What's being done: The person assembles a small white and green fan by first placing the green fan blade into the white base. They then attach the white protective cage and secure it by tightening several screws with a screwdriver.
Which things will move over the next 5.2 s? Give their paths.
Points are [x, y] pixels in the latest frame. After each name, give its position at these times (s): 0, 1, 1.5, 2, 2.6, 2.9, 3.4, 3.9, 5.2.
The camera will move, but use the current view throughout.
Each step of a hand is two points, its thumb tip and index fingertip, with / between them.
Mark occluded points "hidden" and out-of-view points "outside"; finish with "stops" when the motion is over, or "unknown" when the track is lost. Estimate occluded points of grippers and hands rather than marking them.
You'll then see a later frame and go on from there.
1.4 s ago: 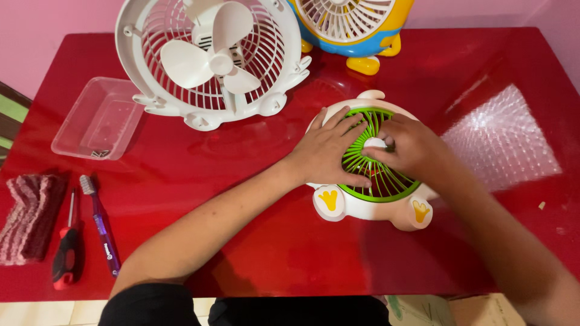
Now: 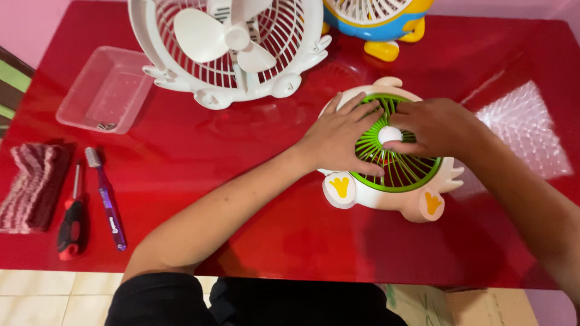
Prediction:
white round center knob: [390, 136] [387, 137] [389, 138] [390, 138] [388, 138] [388, 139] [381, 138] [377, 141] [385, 145]
left hand: [379, 175]/[378, 110] [374, 182]/[378, 112] [375, 182]/[379, 112] [376, 184]/[381, 113] [373, 185]/[381, 117] [369, 185]/[377, 111] [364, 184]/[373, 111] [358, 187]/[368, 115] [363, 191]/[375, 124]
right hand: [387, 148]/[393, 125] [378, 145]/[403, 145] [383, 148]/[392, 133] [381, 152]/[403, 141] [373, 145]/[401, 148] [377, 152]/[390, 137] [364, 148]/[399, 152] [361, 148]/[376, 132] [384, 158]/[385, 134]

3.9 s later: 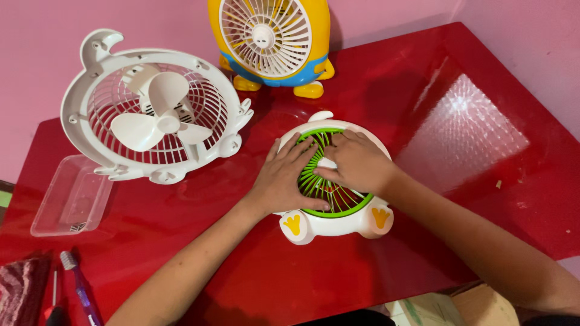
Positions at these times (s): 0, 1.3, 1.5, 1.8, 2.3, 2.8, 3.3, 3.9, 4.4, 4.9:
white round center knob: [327, 165] [333, 167] [335, 166] [338, 164] [338, 162] [338, 162] [338, 162] [338, 162] [338, 157] [337, 153]
left hand: [326, 210]/[315, 144] [331, 212]/[324, 150] [335, 211]/[324, 146] [338, 207]/[325, 144] [320, 160]/[313, 126] [315, 159]/[313, 130] [332, 179]/[316, 128] [333, 186]/[326, 137] [337, 195]/[325, 141] [338, 197]/[325, 140]
right hand: [319, 174]/[330, 156] [340, 176]/[335, 155] [339, 180]/[331, 163] [335, 174]/[338, 160] [361, 164]/[358, 154] [353, 177]/[343, 143] [372, 158]/[372, 145] [357, 174]/[346, 147] [342, 169]/[335, 150] [332, 150]/[355, 160]

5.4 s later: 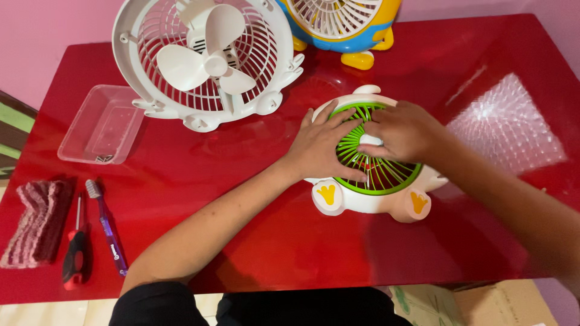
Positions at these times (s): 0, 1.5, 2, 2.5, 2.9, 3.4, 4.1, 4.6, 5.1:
white fan front cover with green grille: [372, 154] [354, 122] [266, 106] [242, 75] [239, 63] [244, 65] stops
white fan rear cage with motor and blades: [205, 54] [205, 54] [205, 54] [205, 54] [206, 17] [216, 23] [216, 25] [218, 27] [225, 38]
white round center knob: [370, 141] [358, 142] [271, 131] [245, 105] [242, 86] [246, 88] [240, 88] [241, 85] [245, 85]
left hand: [362, 183]/[359, 119] [295, 123]/[297, 101] [207, 115]/[175, 78] [180, 95]/[148, 57] [180, 76]/[150, 41] [189, 81]/[150, 44] [186, 82]/[147, 42] [182, 74]/[148, 27] [186, 77]/[169, 33]
right hand: [362, 152]/[373, 134] [413, 109]/[448, 80] [334, 106]/[348, 62] [309, 92]/[315, 34] [302, 69]/[304, 18] [306, 70]/[308, 20] [302, 72]/[304, 23] [305, 65]/[301, 27] [305, 64]/[297, 28]

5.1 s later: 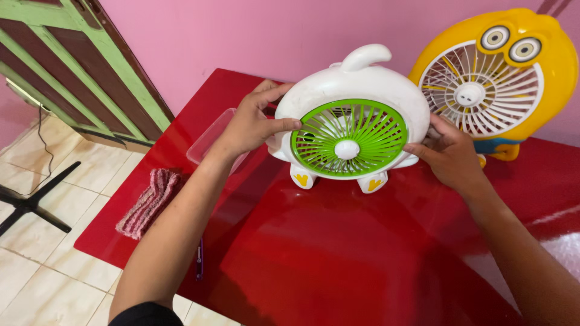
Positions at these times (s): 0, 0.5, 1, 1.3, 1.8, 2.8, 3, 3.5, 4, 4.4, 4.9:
white fan front cover with green grille: [350, 127] [352, 152] [338, 198] [335, 197] [323, 189] stops
white fan rear cage with motor and blades: [348, 107] [351, 118] [342, 170] [339, 177] [328, 177] stops
white round center knob: [346, 149] [343, 176] hidden hidden hidden hidden hidden hidden hidden hidden hidden
red and black screwdriver: [173, 229] [173, 229] [173, 229] [173, 229] [173, 229] [153, 225] [150, 228] [183, 209] [225, 178] [226, 197] [258, 192]
left hand: [301, 129]/[301, 88] [291, 169]/[294, 133] [279, 203]/[287, 197] [277, 218]/[287, 213] [269, 205]/[274, 196] [168, 221]/[151, 218] [166, 227]/[153, 226] [202, 189]/[206, 184] [210, 161]/[212, 156] [217, 153]/[217, 151] [224, 153]/[227, 153]
right hand: [408, 147]/[412, 112] [410, 179]/[422, 149] [402, 196]/[412, 190] [399, 203]/[407, 202] [391, 223]/[393, 210] [231, 251]/[231, 237] [213, 256]/[213, 241] [211, 244]/[182, 229] [260, 200]/[247, 185] [259, 232]/[239, 219] [291, 204]/[286, 180]

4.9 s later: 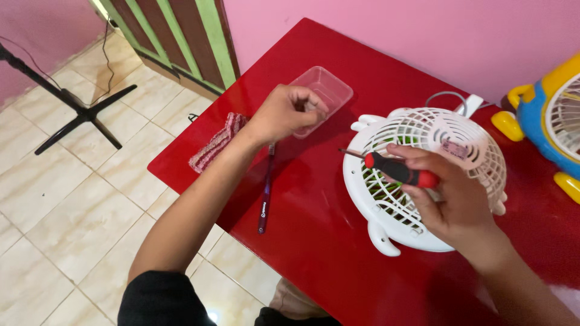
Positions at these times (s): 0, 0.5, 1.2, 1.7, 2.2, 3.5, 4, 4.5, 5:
white fan front cover with green grille: [412, 188] [412, 188] [412, 188] [412, 188] [412, 188] [407, 178] stops
red and black screwdriver: [390, 167] [505, 227] [523, 229] [530, 230] [533, 229] [453, 227] [423, 232] [428, 244] [439, 240]
small dark screw: [342, 149] [387, 210] [408, 216] [415, 216] [414, 216] [387, 235] [389, 242] [391, 245] [394, 245]
left hand: [320, 115]/[321, 117] [336, 179]/[342, 179] [382, 232]/[395, 227] [388, 234]/[390, 233] [387, 237]/[386, 235] [372, 231]/[385, 233] stops
right hand: [403, 188]/[407, 162] [526, 221]/[557, 193] [551, 235]/[568, 203] [555, 229]/[573, 201] [555, 227]/[577, 201] [434, 231]/[471, 203] [425, 240]/[412, 200] [440, 254]/[425, 216] [420, 232]/[422, 199]

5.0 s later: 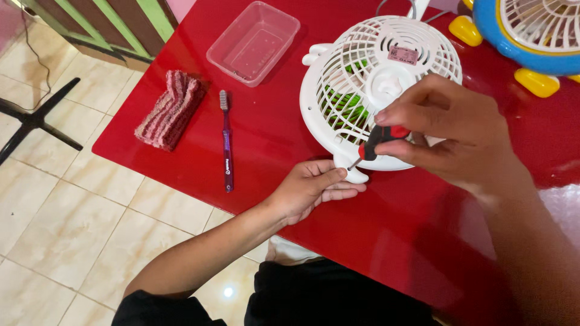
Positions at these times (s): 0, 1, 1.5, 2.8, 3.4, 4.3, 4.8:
red and black screwdriver: [377, 143] [365, 142] [360, 158] [377, 159] [360, 158] [372, 161] [374, 157]
small dark screw: [349, 169] [346, 172] [338, 172] [342, 170] [335, 171] [337, 175] [336, 176]
left hand: [342, 170]/[356, 170] [336, 170]/[309, 127] [333, 173]/[323, 132] [338, 170]/[326, 129] [336, 172]/[324, 131] [338, 174]/[328, 133] [335, 173]/[324, 131]
right hand: [372, 149]/[366, 113] [361, 156]/[361, 118] [383, 171]/[367, 139] [372, 176]/[373, 143] [362, 162]/[362, 142] [405, 172]/[376, 138] [393, 176]/[373, 116]

